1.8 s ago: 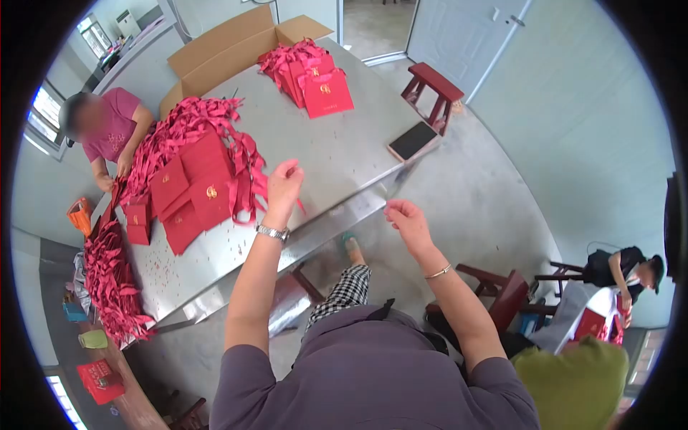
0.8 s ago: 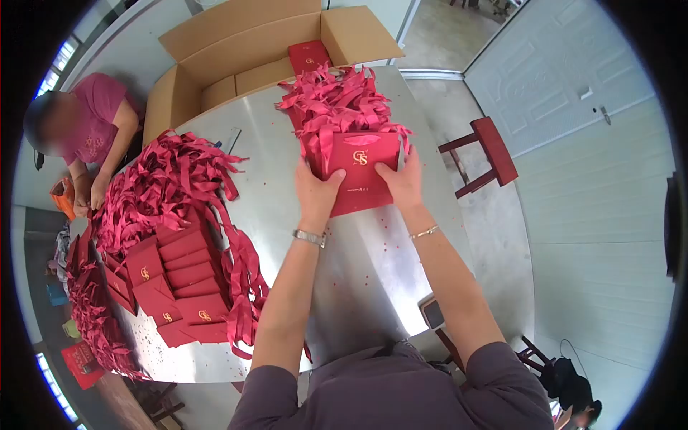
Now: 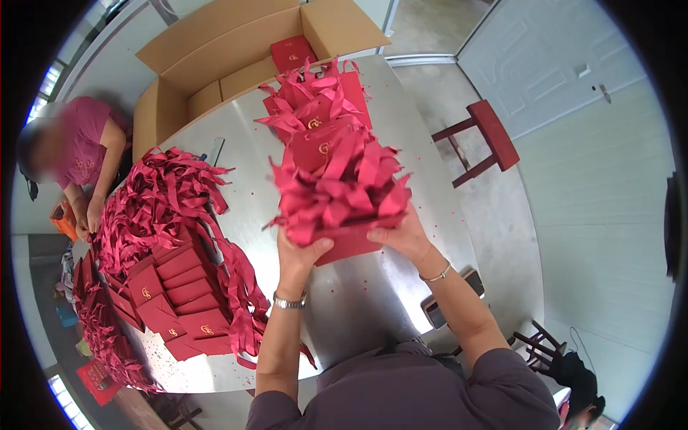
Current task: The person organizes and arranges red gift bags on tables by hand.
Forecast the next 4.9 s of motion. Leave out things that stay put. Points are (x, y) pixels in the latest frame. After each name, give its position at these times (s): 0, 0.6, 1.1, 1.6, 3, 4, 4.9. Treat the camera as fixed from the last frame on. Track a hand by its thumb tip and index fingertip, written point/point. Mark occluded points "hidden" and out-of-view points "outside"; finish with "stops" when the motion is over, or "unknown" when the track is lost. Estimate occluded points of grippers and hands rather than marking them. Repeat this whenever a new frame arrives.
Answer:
stack of red gift bags: (344, 204) (371, 292) (343, 308) (402, 381) (394, 423) (350, 377) (303, 334)
small bunch of red gift bags: (323, 148) (323, 148) (323, 148) (323, 148) (323, 148) (323, 148) (361, 214)
left hand: (333, 241)/(308, 208) (343, 301)/(334, 273) (323, 288)/(343, 271) (364, 296)/(369, 279) (352, 323)/(373, 312) (314, 346)/(328, 326) (297, 310)/(288, 295)
right hand: (366, 234)/(379, 181) (375, 292)/(371, 263) (435, 308)/(426, 272) (421, 391)/(433, 375) (413, 413)/(420, 395) (423, 318)/(414, 307) (381, 236)/(376, 230)

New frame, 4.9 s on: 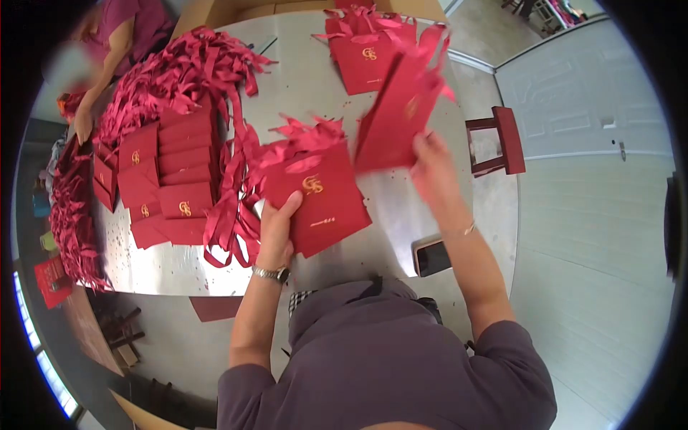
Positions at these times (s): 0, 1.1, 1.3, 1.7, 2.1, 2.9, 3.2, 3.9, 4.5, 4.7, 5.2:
stack of red gift bags: (314, 193) (359, 174) (358, 167) (353, 182) (335, 181) (351, 350) (288, 390) (223, 416) outside outside outside
left hand: (299, 194)/(292, 182) (333, 207)/(323, 174) (332, 204)/(320, 172) (333, 205)/(329, 169) (303, 187)/(313, 177) (325, 369)/(327, 344) (280, 396)/(272, 374) (201, 416)/(202, 413) outside outside outside
right hand: (415, 133)/(411, 127) (384, 211)/(380, 182) (457, 178)/(468, 148) (338, 215)/(342, 160) (430, 171)/(458, 133) (325, 295)/(326, 274) (303, 408)/(279, 366) (216, 417)/(209, 397) (203, 428)/(205, 419) outside/(198, 424) outside/(163, 426)

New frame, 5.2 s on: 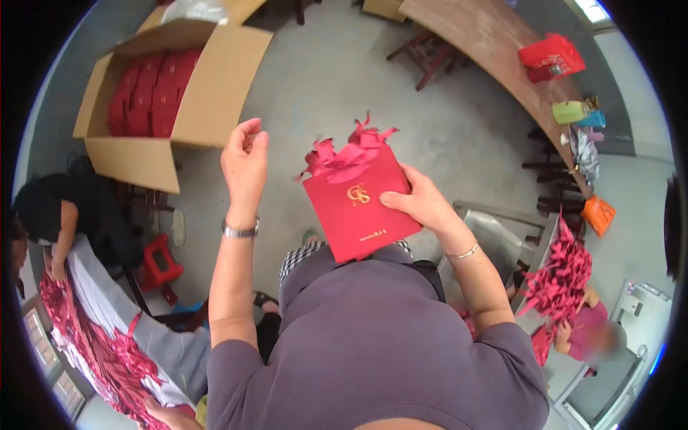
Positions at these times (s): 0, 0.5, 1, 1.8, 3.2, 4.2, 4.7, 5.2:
stack of red gift bags: (360, 199) outside hidden outside outside outside hidden hidden
left hand: (267, 134)/(262, 123) (374, 13)/(369, 19) outside outside outside outside (424, 17)/(423, 21) (424, 71)/(423, 78)
right hand: (381, 197)/(383, 169) (414, 53)/(406, 22) outside outside outside outside (299, 14)/(297, 22) (319, 133)/(320, 140)

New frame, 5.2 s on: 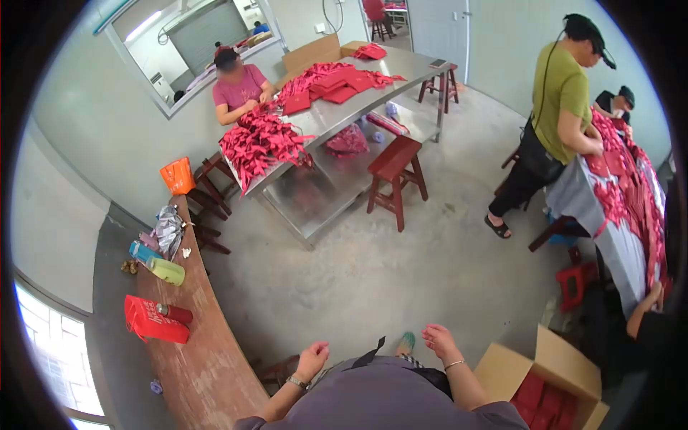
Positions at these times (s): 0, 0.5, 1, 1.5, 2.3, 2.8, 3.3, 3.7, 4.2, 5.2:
stack of red gift bags: (370, 52) (370, 52) (370, 52) (370, 52) (370, 52) (372, 52) (368, 49) (372, 41) (382, 46) (462, 42)
left hand: (326, 350)/(326, 346) (365, 253)/(364, 253) (416, 136)/(415, 136) (422, 83)/(420, 83) (371, 61)/(367, 64) (369, 56)/(368, 59) (363, 50)/(360, 54) (373, 45)/(365, 46) (383, 52)/(374, 51) (472, 48)/(475, 56)
right hand: (427, 330)/(426, 327) (453, 240)/(451, 242) (488, 169)/(488, 171) (473, 109)/(472, 110) (407, 47)/(405, 48) (379, 47)/(379, 48) (369, 42)/(368, 47) (376, 41)/(374, 40) (388, 45)/(384, 44) (459, 31)/(452, 33)

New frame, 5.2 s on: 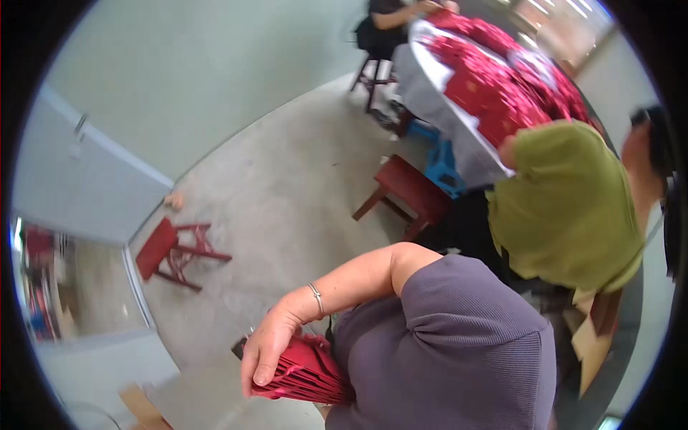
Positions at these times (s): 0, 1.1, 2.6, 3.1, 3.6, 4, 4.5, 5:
stack of red gift bags: (304, 371) (438, 95) (465, 62) (450, 61) (433, 60) (443, 44) (441, 46) (441, 51)
left hand: (288, 308)/(306, 299) (421, 82)/(430, 89) (443, 57)/(448, 66) (435, 49)/(443, 58) (422, 59)/(435, 65) (434, 63)/(440, 72) (426, 61)/(440, 67) (426, 65)/(438, 75)
right hand: (263, 385)/(254, 395) (467, 105)/(478, 106) (472, 60)/(482, 72) (494, 69)/(499, 79) (452, 41)/(466, 42) (442, 40)/(461, 40) (449, 47)/(452, 34) (439, 42)/(448, 40)

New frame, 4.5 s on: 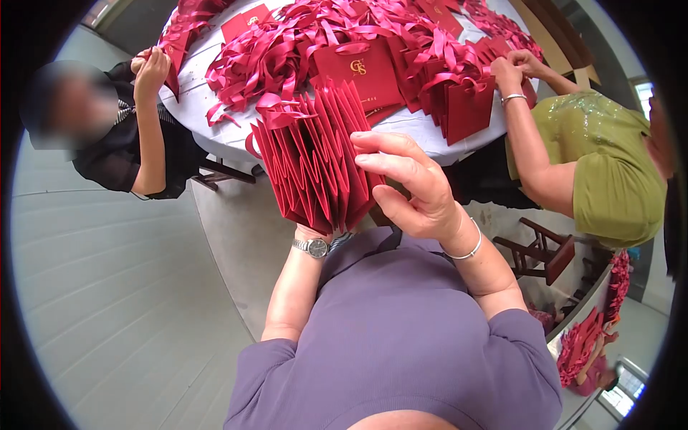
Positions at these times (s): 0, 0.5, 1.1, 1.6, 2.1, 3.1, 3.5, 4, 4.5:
stack of red gift bags: (320, 161) (332, 165) (342, 175) (309, 190) (292, 210) (432, 276) (509, 318) (556, 291) (599, 280)
red gift bag: (360, 73) (360, 73) (360, 73) (360, 73) (355, 75) (524, 280) hidden hidden hidden
left hand: (303, 171)/(324, 147) (306, 171)/(333, 153) (307, 177)/(337, 158) (282, 207)/(303, 181) (261, 225)/(276, 205) (412, 267)/(413, 254) (517, 308)/(518, 295) (565, 281)/(556, 272) (590, 258)/(586, 263)
right hand: (385, 188)/(358, 165) (378, 226)/(378, 193) (372, 228)/(397, 204) (394, 131)/(393, 111) (358, 116)/(353, 80) (510, 284)/(514, 282) (520, 338)/(545, 319) (564, 289)/(566, 277) (626, 277)/(622, 262)

